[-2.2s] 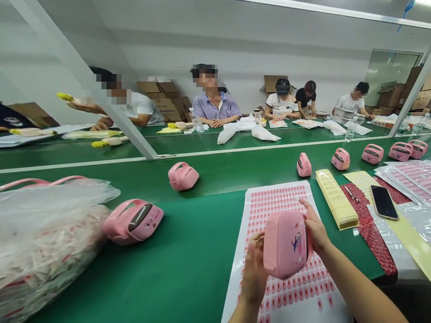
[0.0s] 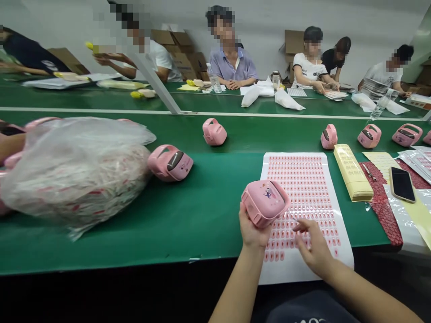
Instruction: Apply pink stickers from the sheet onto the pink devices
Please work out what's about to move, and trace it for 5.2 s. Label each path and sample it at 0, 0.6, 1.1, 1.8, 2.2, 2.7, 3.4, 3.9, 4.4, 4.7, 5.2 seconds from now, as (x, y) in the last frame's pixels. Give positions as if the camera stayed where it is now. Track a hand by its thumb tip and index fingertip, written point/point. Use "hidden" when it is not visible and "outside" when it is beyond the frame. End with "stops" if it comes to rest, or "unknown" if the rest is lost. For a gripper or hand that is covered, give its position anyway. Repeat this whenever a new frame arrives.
pink toy speaker with handle: (265, 202) (260, 211) (275, 216) (275, 215) (278, 218) (239, 227) (286, 241) (290, 246) (291, 248) (294, 249) (295, 248)
left hand: (244, 199)/(257, 189) (240, 210)/(256, 200) (267, 213)/(280, 197) (271, 213)/(283, 199) (272, 214)/(282, 202) (213, 234)/(230, 214) (277, 267)/(262, 224) (280, 268)/(269, 225) (282, 275)/(273, 229) (286, 275)/(278, 229) (295, 275)/(282, 226)
right hand: (298, 238)/(295, 220) (293, 234)/(295, 220) (294, 213)/(292, 211) (290, 218)/(297, 205) (286, 217)/(297, 188) (281, 252)/(281, 229) (294, 227)/(295, 203) (296, 230)/(293, 213) (302, 238)/(293, 222) (303, 238)/(296, 225) (298, 234)/(295, 214)

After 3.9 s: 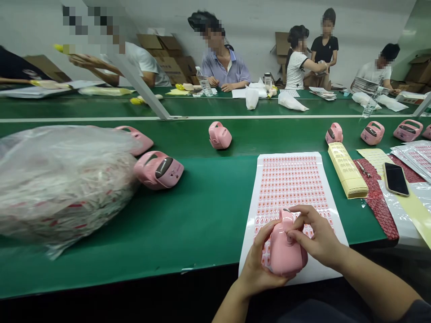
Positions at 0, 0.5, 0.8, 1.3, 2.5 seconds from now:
left hand: (278, 271)/(265, 227) (280, 278)/(268, 232) (284, 278)/(274, 231) (293, 277)/(277, 228) (294, 278)/(275, 231)
right hand: (291, 231)/(288, 214) (297, 238)/(286, 224) (298, 239)/(290, 226) (293, 235)/(290, 215) (294, 241)/(292, 226)

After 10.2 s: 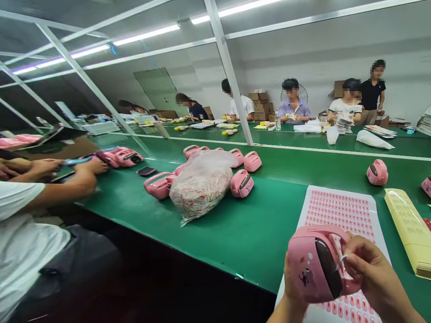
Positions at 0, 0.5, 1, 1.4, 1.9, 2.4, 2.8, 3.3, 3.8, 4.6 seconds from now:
pink toy speaker with handle: (319, 263) (326, 251) (330, 244) (335, 243) (335, 241) (328, 240) (281, 241) (292, 252) (314, 263) (315, 264)
small pink sticker: (343, 258) (351, 230) (341, 243) (339, 248) (339, 246) hidden hidden hidden hidden hidden
right hand: (343, 257)/(345, 261) (357, 230)/(357, 234) (342, 240)/(344, 247) (340, 243)/(346, 252) (340, 241)/(346, 250) (344, 255)/(340, 251) (314, 305)/(309, 278) (325, 280)/(329, 262) (333, 267)/(335, 258) (333, 272)/(325, 264)

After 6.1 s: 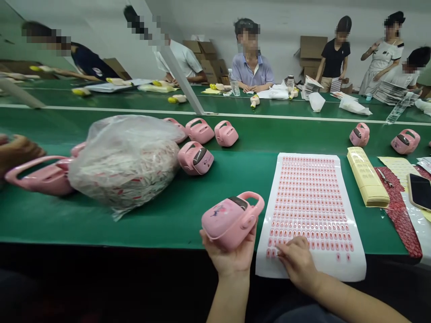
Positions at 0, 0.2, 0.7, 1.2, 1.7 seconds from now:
pink toy speaker with handle: (231, 221) (262, 224) (296, 242) (294, 246) (294, 248)
left hand: (204, 229)/(218, 208) (250, 237)/(237, 211) (297, 270)/(291, 226) (299, 270)/(291, 228) (298, 273)/(288, 232)
right hand: (285, 250)/(277, 237) (304, 217)/(307, 196) (308, 226)/(295, 204) (305, 226)/(292, 212) (301, 236)/(299, 209)

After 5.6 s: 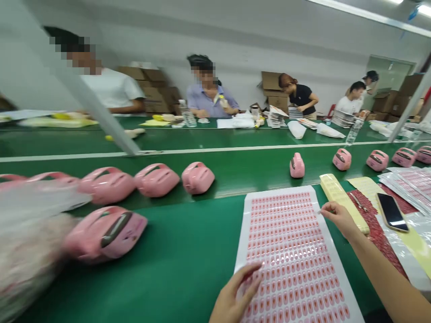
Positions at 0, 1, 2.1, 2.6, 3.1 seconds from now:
pink toy speaker with handle: (297, 166) (216, 182) (266, 320) (260, 284) (280, 274)
small pink sticker: hidden hidden (286, 303) (295, 247) (287, 275)
right hand: (320, 210)/(322, 212) (291, 232)/(293, 234) (290, 295)/(292, 289) (301, 242)/(304, 246) (288, 271)/(296, 274)

